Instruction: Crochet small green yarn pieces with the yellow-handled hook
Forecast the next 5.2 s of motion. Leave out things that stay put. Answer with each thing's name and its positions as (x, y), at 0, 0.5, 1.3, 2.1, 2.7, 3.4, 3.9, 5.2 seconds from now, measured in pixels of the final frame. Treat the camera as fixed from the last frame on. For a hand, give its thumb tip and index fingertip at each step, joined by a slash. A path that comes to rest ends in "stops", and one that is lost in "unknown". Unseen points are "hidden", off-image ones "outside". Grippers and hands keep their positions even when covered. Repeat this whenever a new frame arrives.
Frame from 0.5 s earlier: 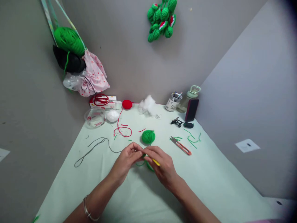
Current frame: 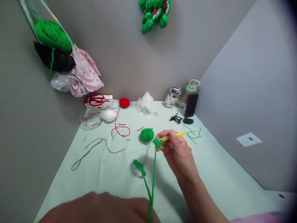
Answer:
yellow-handled crochet hook: (172, 136) (176, 136) (179, 145) (180, 140) (175, 145) (171, 148) (174, 143) (172, 137)
small green crochet piece: (158, 143) (157, 140) (154, 139) (162, 141) (156, 143) (153, 144) (151, 141) (149, 141)
loose coil of green yarn: hidden hidden (138, 170) (136, 170) (136, 158) (134, 170) stops
right hand: (170, 132)/(160, 136) (172, 131)/(162, 134) (164, 137)/(158, 134) (164, 137)/(165, 137) (158, 140)/(158, 140) (159, 142)/(156, 136) (165, 139)/(159, 137) (167, 135)/(161, 138)

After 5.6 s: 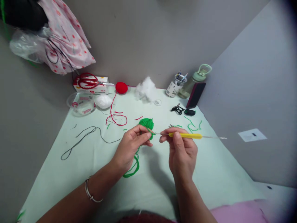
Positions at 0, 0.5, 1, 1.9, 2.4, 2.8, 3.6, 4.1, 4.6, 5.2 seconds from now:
yellow-handled crochet hook: (185, 136) (188, 138) (186, 138) (179, 140) (180, 136) (182, 137) (186, 135) (182, 162) (184, 144) (183, 139)
small green crochet piece: (151, 135) (151, 135) (151, 135) (154, 137) (153, 134) (157, 136) (155, 137) (156, 136) (158, 139) (157, 140)
left hand: (154, 133)/(150, 135) (154, 133)/(151, 135) (154, 133)/(151, 136) (159, 137)/(150, 119) (154, 131)/(148, 118) (157, 134)/(156, 124) (155, 132)/(152, 121) (160, 138)/(151, 118) (160, 138)/(157, 124) (158, 138)/(157, 125)
right hand: (175, 131)/(166, 132) (177, 134)/(168, 133) (174, 134)/(166, 133) (165, 135)/(159, 133) (166, 133)/(161, 131) (169, 133)/(164, 130) (174, 133)/(166, 134) (160, 144)/(153, 139) (165, 136)/(159, 136) (166, 134)/(161, 133)

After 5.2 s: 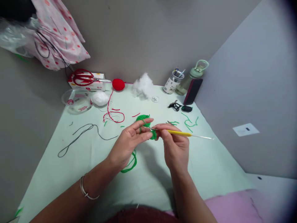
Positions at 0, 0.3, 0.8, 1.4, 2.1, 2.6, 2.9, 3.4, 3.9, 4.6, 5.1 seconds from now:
yellow-handled crochet hook: (178, 133) (182, 130) (162, 156) (164, 154) (178, 129) (184, 136) (162, 157) (164, 154) (180, 130) (188, 141) (174, 155)
right hand: (162, 128)/(157, 128) (171, 128)/(162, 129) (154, 138)/(147, 134) (153, 137)/(148, 131) (165, 127)/(160, 127) (168, 131)/(161, 130) (154, 137)/(148, 133) (154, 136)/(148, 132) (167, 127)/(161, 127) (169, 136)/(161, 133) (154, 140)/(148, 135)

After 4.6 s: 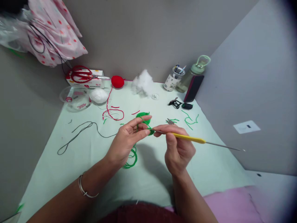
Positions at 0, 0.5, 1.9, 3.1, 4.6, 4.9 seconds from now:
yellow-handled crochet hook: (188, 138) (173, 152) (180, 132) (184, 127) (179, 131) (179, 127)
right hand: (168, 133)/(160, 130) (153, 137)/(147, 132) (164, 128)/(157, 126) (172, 126)/(162, 127) (161, 128)/(156, 126) (168, 124)/(161, 125)

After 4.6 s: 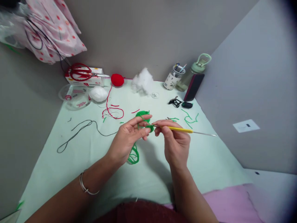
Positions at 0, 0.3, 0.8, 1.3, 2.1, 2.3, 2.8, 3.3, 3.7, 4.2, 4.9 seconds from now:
yellow-handled crochet hook: (179, 129) (179, 125) (186, 142) (186, 131) (178, 130) (180, 131) (181, 127) (179, 129) (182, 126) (165, 154) (185, 129)
left hand: (154, 129)/(153, 117) (152, 126)/(154, 119) (154, 129)/(153, 116) (149, 124)/(151, 115) (153, 128)/(155, 120) (154, 128)/(152, 116) (151, 127)/(153, 118) (153, 127)/(153, 117) (152, 126)/(154, 118) (154, 128)/(154, 119) (149, 124)/(150, 117)
right hand: (161, 126)/(156, 125) (168, 122)/(161, 123) (166, 134)/(158, 130) (170, 127)/(163, 126) (163, 126)/(157, 126) (164, 126)/(157, 126) (170, 124)/(164, 124) (165, 125)/(159, 124) (173, 124)/(164, 126) (156, 135)/(149, 130) (169, 126)/(162, 124)

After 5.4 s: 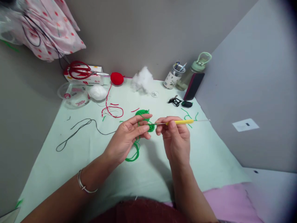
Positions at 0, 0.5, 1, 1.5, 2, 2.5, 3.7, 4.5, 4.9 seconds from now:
yellow-handled crochet hook: (180, 122) (178, 146) (179, 127) (183, 125) (182, 126) (180, 123) (173, 121) stops
loose coil of green yarn: (132, 152) (133, 152) (132, 152) (132, 151) (133, 151) (133, 151) (132, 147) (133, 145) (133, 144)
left hand: (151, 125)/(153, 117) (152, 128)/(150, 114) (149, 122)/(149, 112) (151, 124)/(152, 114) (153, 128)/(151, 112) (152, 127)/(147, 110) (151, 125)/(150, 114) (149, 121)/(147, 121) (149, 121)/(148, 121)
right hand: (171, 120)/(164, 123) (158, 133)/(150, 130) (169, 123)/(162, 123) (171, 122)/(163, 123) (169, 123)/(162, 123) (169, 121)/(164, 122) (161, 120)/(156, 121) stops

